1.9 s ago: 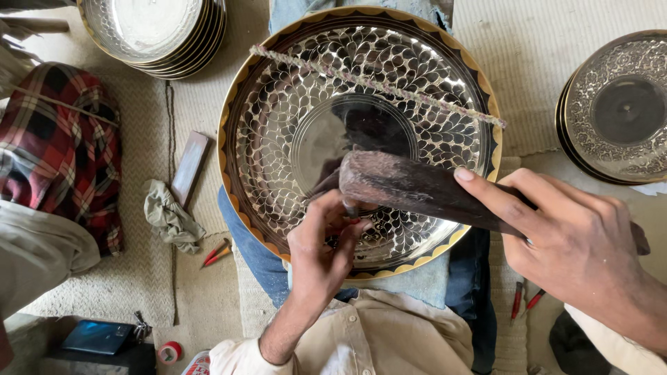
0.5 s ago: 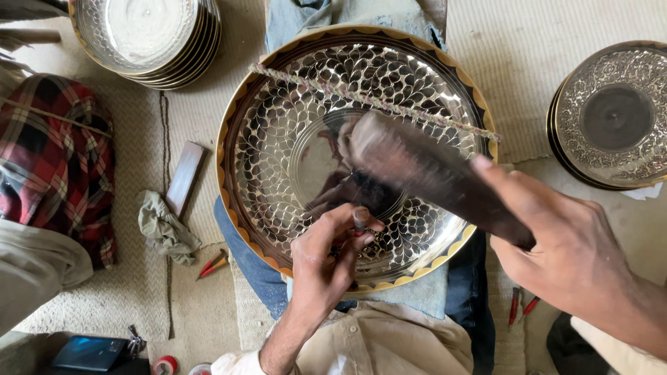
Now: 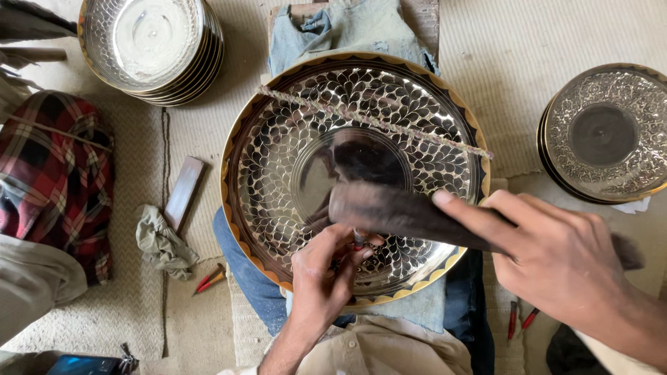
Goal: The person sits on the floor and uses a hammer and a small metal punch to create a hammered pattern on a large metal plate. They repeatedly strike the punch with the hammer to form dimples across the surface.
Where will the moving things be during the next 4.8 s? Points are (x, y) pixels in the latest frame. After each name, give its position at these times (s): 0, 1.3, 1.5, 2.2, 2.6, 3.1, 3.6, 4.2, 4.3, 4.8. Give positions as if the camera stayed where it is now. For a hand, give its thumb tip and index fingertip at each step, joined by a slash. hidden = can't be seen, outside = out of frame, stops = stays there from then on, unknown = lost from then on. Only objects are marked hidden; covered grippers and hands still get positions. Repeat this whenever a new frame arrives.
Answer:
dark wooden mallet stick: (464, 222) (435, 204) (436, 200) (525, 235) (572, 200) (481, 188) (568, 149) (452, 201) (450, 193) (460, 190)
small metal punch with red band: (360, 239) (354, 237) (355, 234) (358, 228) (382, 230) (385, 231) (374, 231) (378, 232) stops
left hand: (363, 249)/(364, 231) (361, 248)/(357, 230) (362, 250)/(356, 231) (375, 245)/(357, 208) (388, 246)/(382, 210) (389, 250)/(388, 214) (384, 246)/(374, 215) (386, 244)/(378, 216) stops
right hand: (491, 241)/(454, 186) (501, 230)/(451, 194) (504, 230)/(443, 190) (464, 264)/(488, 255) (515, 257)/(577, 203) (496, 244)/(492, 164) (517, 231)/(568, 140) (510, 244)/(470, 170) (518, 242)/(462, 183) (508, 240)/(475, 164)

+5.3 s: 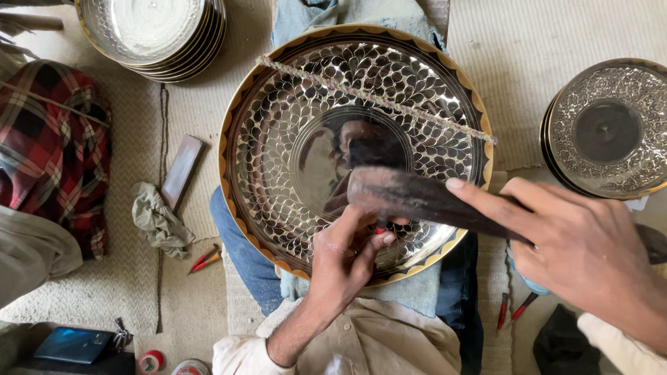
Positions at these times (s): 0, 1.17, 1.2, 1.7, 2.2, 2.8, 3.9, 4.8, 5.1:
dark wooden mallet stick: (479, 210) (551, 268) (547, 271) (621, 357) (562, 312) (517, 281) (548, 272) (547, 275) (529, 276)
small metal punch with red band: (380, 226) (406, 252) (410, 257) (403, 278) (408, 279) (411, 268) (416, 267) stops
left hand: (389, 233)/(387, 201) (396, 269)/(425, 234) (397, 273)/(430, 239) (389, 293)/(439, 276) (386, 289)/(437, 273) (398, 285)/(441, 257) (396, 277)/(440, 260) (384, 275)/(442, 267) (387, 276)/(445, 266)
right hand: (516, 232)/(473, 169) (462, 278)/(504, 259) (464, 282)/(501, 267) (533, 336)/(547, 338) (511, 323)/(531, 302) (510, 313)/(540, 285) (525, 305)/(545, 260) (513, 305)/(553, 256) (517, 305)/(541, 261)

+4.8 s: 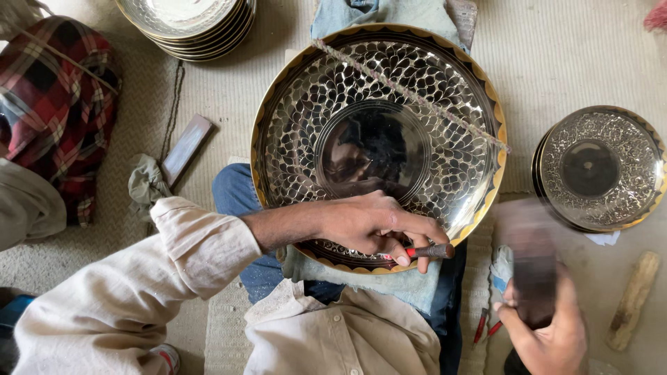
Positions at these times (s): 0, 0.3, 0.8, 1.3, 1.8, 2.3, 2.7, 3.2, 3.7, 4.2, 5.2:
dark wooden mallet stick: (533, 273) (516, 274) (543, 288) (542, 282) (496, 281) (524, 276) (526, 258) (523, 255) (517, 258) (538, 256) (506, 235)
small metal punch with red band: (423, 252) (423, 252) (421, 222) (420, 249) (423, 249) (427, 241) (428, 241) (427, 243) (428, 244) (430, 246) (322, 261)
left hand: (392, 255)/(450, 249) (394, 257)/(451, 249) (406, 236)/(442, 216) (407, 259)/(448, 241) (407, 262)/(451, 241) (391, 242)/(448, 234) (396, 240)/(451, 231) (390, 239)/(452, 231) (386, 241)/(453, 233) (386, 244)/(453, 243) (324, 274)/(326, 268)
right hand: (500, 301)/(540, 255) (502, 303)/(529, 258) (461, 283)/(491, 274) (488, 300)/(543, 282) (498, 303)/(530, 285) (498, 297)/(549, 263) (504, 294)/(531, 247) (500, 287)/(531, 236) (505, 287)/(530, 240) (505, 288)/(542, 247) (464, 268)/(485, 255)

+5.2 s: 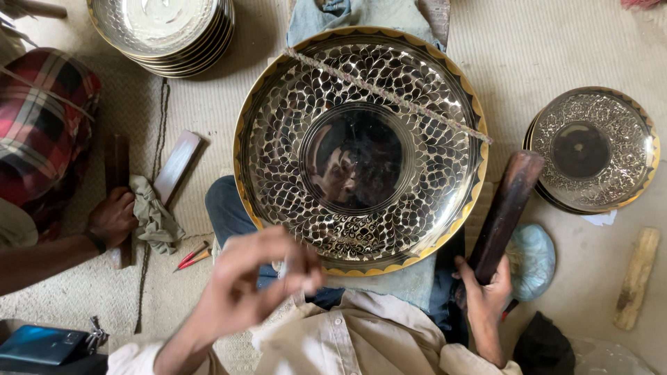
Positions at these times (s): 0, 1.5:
dark wooden mallet stick: (500, 224) (525, 255)
small metal punch with red band: (304, 269) (179, 210)
left hand: (308, 282)/(309, 276) (191, 214)/(169, 204)
right hand: (460, 260)/(481, 246) (491, 276)/(520, 248)

